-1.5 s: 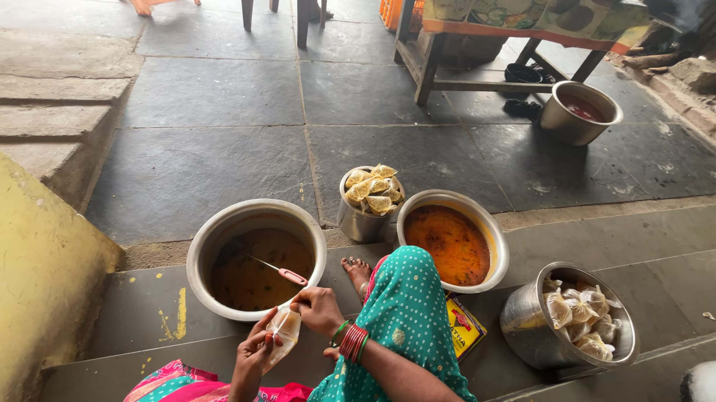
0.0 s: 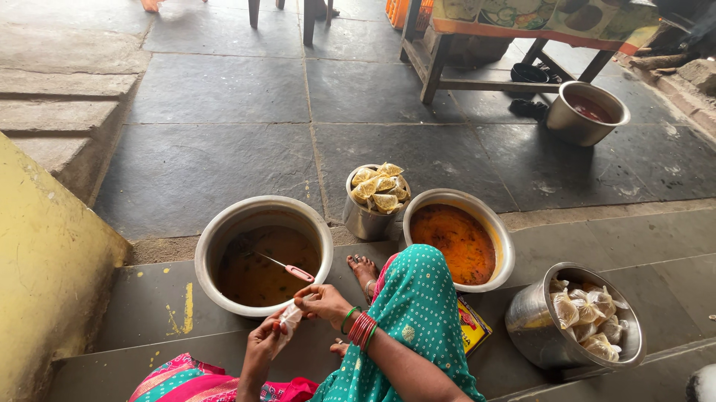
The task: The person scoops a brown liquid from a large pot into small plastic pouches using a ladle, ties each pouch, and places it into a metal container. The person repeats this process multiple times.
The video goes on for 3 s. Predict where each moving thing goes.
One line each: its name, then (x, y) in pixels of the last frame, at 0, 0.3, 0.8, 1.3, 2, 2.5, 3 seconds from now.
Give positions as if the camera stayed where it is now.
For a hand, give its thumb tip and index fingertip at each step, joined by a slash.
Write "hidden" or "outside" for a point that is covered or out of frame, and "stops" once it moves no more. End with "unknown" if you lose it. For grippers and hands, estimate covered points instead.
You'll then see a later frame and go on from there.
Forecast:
small clear plastic pouch of brown liquid: (288, 324) (301, 326) (284, 358) (298, 347) (306, 345) (306, 338) (299, 333)
left hand: (279, 321)/(289, 326) (294, 327)/(296, 334) (274, 325)/(280, 327) (286, 332)/(292, 337) (293, 332)/(291, 326) (293, 326)/(290, 312) (293, 326)/(291, 321)
right hand: (296, 303)/(295, 297) (303, 304)/(304, 299) (281, 359)/(276, 357) (288, 328)/(285, 323) (290, 322)/(290, 318) (297, 309)/(296, 312) (296, 317)/(291, 299)

